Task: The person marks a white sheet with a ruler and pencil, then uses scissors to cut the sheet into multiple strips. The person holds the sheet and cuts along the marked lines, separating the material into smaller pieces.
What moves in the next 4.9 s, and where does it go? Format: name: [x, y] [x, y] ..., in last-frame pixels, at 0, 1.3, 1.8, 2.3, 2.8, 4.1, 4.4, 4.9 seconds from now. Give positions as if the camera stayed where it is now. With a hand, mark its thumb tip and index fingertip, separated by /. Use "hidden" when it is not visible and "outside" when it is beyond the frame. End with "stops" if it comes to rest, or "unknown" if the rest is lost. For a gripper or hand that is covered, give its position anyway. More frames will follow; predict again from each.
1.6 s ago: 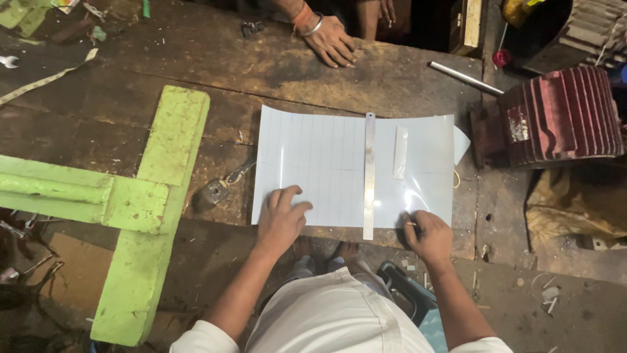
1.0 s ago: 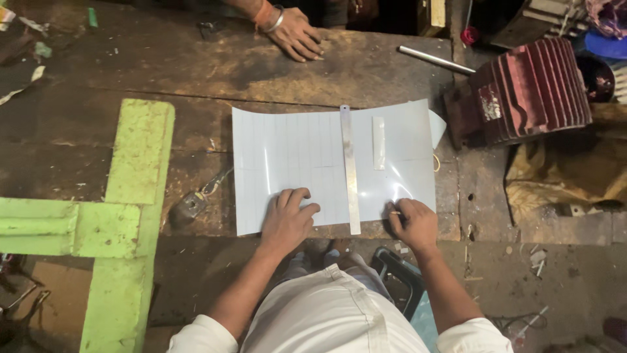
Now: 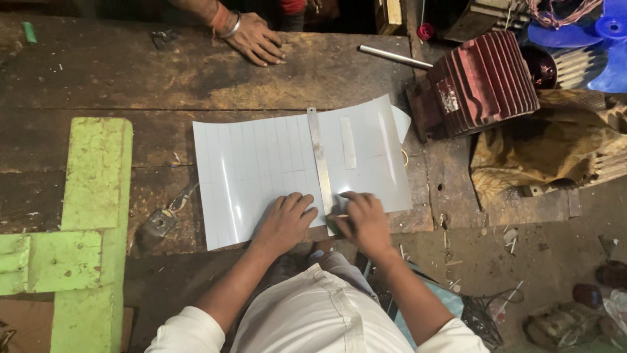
large white lined sheet: [302, 173] [297, 177] [287, 176] stops
steel ruler: [321, 171] [290, 156] [293, 161] [292, 160] [292, 160] [274, 127] stops
small white template strip: [349, 143] [333, 226] [320, 233] [327, 238] [327, 237] [314, 147] stops
short pencil: [342, 217] [345, 241] [339, 207] [344, 223] [345, 227] [338, 196] [339, 196] [322, 121]
left hand: [305, 223]/[312, 212] [313, 218]/[316, 200] [321, 233]/[322, 212] [327, 239]/[327, 215] [327, 242]/[326, 218] [311, 141]/[311, 123] stops
right hand: [339, 219]/[344, 207] [346, 245]/[347, 230] [336, 212]/[344, 200] [353, 223]/[353, 217] [345, 231]/[346, 223] [342, 200]/[340, 194] [342, 199]/[340, 194] [319, 124]/[321, 119]

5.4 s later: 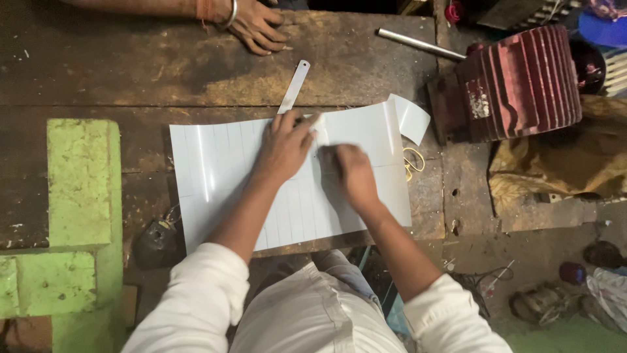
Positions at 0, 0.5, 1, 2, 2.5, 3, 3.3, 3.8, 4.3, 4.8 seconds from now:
steel ruler: [280, 120] [306, 175] [325, 171] stops
small white template strip: [321, 139] [364, 163] stops
short pencil: [327, 152] [340, 187] [353, 221] [350, 221] [349, 220] [346, 221] [349, 220] [348, 220] [347, 202] [346, 198]
left hand: [310, 138]/[316, 116] [319, 205]/[313, 166] [338, 196]/[319, 150] [328, 210]/[320, 149] stops
right hand: [331, 156]/[330, 148] [358, 224]/[362, 214] [343, 240]/[361, 218] [343, 239]/[360, 218] [340, 240]/[360, 217] [340, 239]/[359, 218] [340, 238]/[359, 218] [340, 238]/[359, 219] [353, 211]/[355, 204] [345, 208]/[344, 199]

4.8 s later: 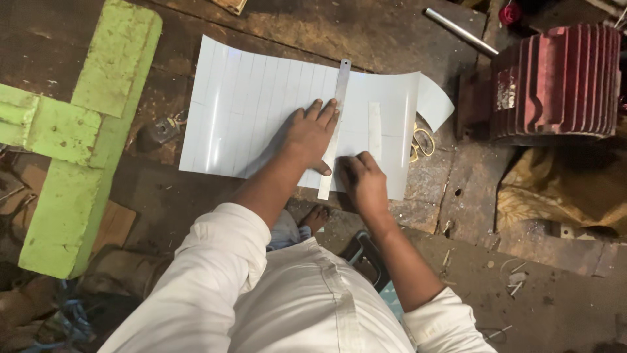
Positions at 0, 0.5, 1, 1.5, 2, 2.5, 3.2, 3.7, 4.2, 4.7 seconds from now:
steel ruler: [335, 128] [335, 128] [335, 128] [307, 123] [230, 107] [248, 95] stops
short pencil: [347, 167] [341, 168] [390, 175] [442, 182] [449, 170] [457, 159] stops
brass-handled scissors: [417, 139] [417, 139] [417, 139] [417, 139] [417, 128] [453, 164] [330, 224] [322, 234] [321, 234] [325, 221]
small curled white scrap: [434, 102] [434, 102] [434, 102] [434, 102] [434, 102] [452, 82] [437, 89] stops
left hand: [324, 174]/[335, 109] [325, 177]/[333, 112] [323, 178]/[333, 117] [302, 169]/[302, 99] [230, 136]/[230, 107] [255, 144]/[249, 114] [257, 144]/[255, 116] stops
right hand: [342, 170]/[344, 161] [338, 170]/[340, 159] [344, 105]/[347, 105] [436, 162]/[441, 156] [409, 145]/[424, 134] [442, 185]/[447, 190] [324, 249]/[318, 259] [307, 253]/[307, 267] [305, 256]/[305, 269] [310, 242]/[311, 254]

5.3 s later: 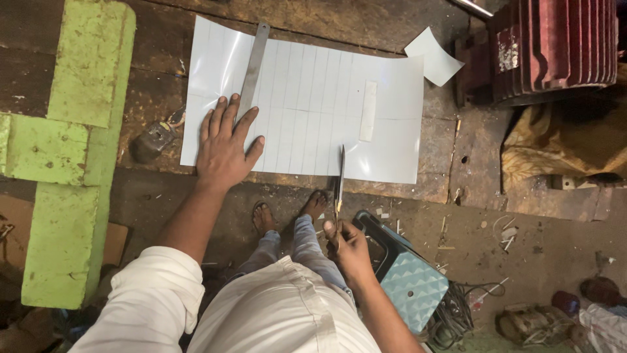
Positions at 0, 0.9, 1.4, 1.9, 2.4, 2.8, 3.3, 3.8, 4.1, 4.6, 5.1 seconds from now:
brass-handled scissors: [338, 203] [341, 178] [344, 164] [346, 151] [348, 140] [349, 126] [350, 116] [352, 109] [354, 103] [352, 97] [387, 100]
right hand: [328, 225]/[331, 239] [331, 197]/[331, 210] [334, 179]/[334, 194] [336, 164]/[335, 183] [336, 152]/[339, 173] [336, 138]/[340, 159] [337, 125]/[339, 144] [338, 118]/[337, 134] [342, 112]/[339, 130] [339, 104]/[337, 122] [371, 112]/[371, 130]

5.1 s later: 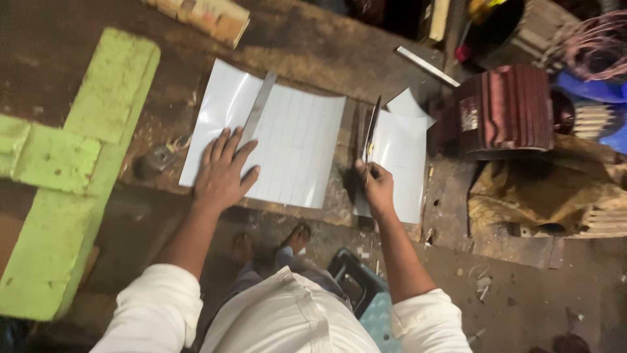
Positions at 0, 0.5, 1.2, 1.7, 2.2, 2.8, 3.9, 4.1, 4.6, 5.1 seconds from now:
large white lined sheet: [266, 140] [266, 140] [304, 130] [296, 117] stops
steel ruler: [252, 123] [248, 113] [167, 107] stops
brass-handled scissors: [370, 147] [358, 194] [364, 228] [311, 238] [297, 231] [295, 233] [300, 199] [300, 199] [301, 187] [302, 175]
left hand: [258, 168]/[253, 139] [240, 141]/[251, 121] [303, 199]/[288, 173] [274, 160]/[260, 131] [270, 158]/[261, 130] stops
right hand: [356, 156]/[356, 171] [352, 215]/[365, 212] [353, 250]/[367, 262] [309, 261]/[304, 269] [287, 250]/[286, 265] [282, 254]/[285, 270] [294, 218]/[293, 233] [290, 217]/[289, 231] [292, 201]/[291, 213] [292, 188]/[292, 204]

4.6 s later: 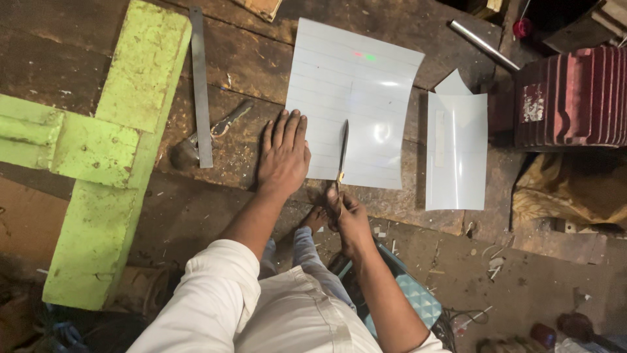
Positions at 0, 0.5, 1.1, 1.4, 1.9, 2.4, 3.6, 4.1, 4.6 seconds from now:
large white lined sheet: [349, 106] [349, 106] [349, 106] [349, 106] [349, 106] [349, 106] [349, 106] [311, 117] [298, 122]
brass-handled scissors: [341, 176] [342, 164] [345, 145] [346, 139] [349, 124] [351, 108] [353, 125] [397, 194] [391, 191]
white lined sheet strip: hidden hidden hidden hidden hidden hidden [392, 94] [395, 107] [395, 107]
left hand: [305, 145]/[301, 116] [306, 145]/[301, 117] [306, 145]/[301, 116] [307, 145]/[301, 116] [307, 145]/[302, 117] [307, 144]/[303, 117] [308, 142]/[303, 116] [308, 164]/[295, 139] [334, 138]/[326, 109]
right hand: [331, 191]/[329, 203] [333, 178]/[331, 194] [337, 157]/[333, 171] [334, 150]/[332, 160] [337, 133]/[336, 141] [340, 118]/[341, 128] [342, 137]/[347, 141] [386, 215]/[396, 226] [388, 209]/[386, 219]

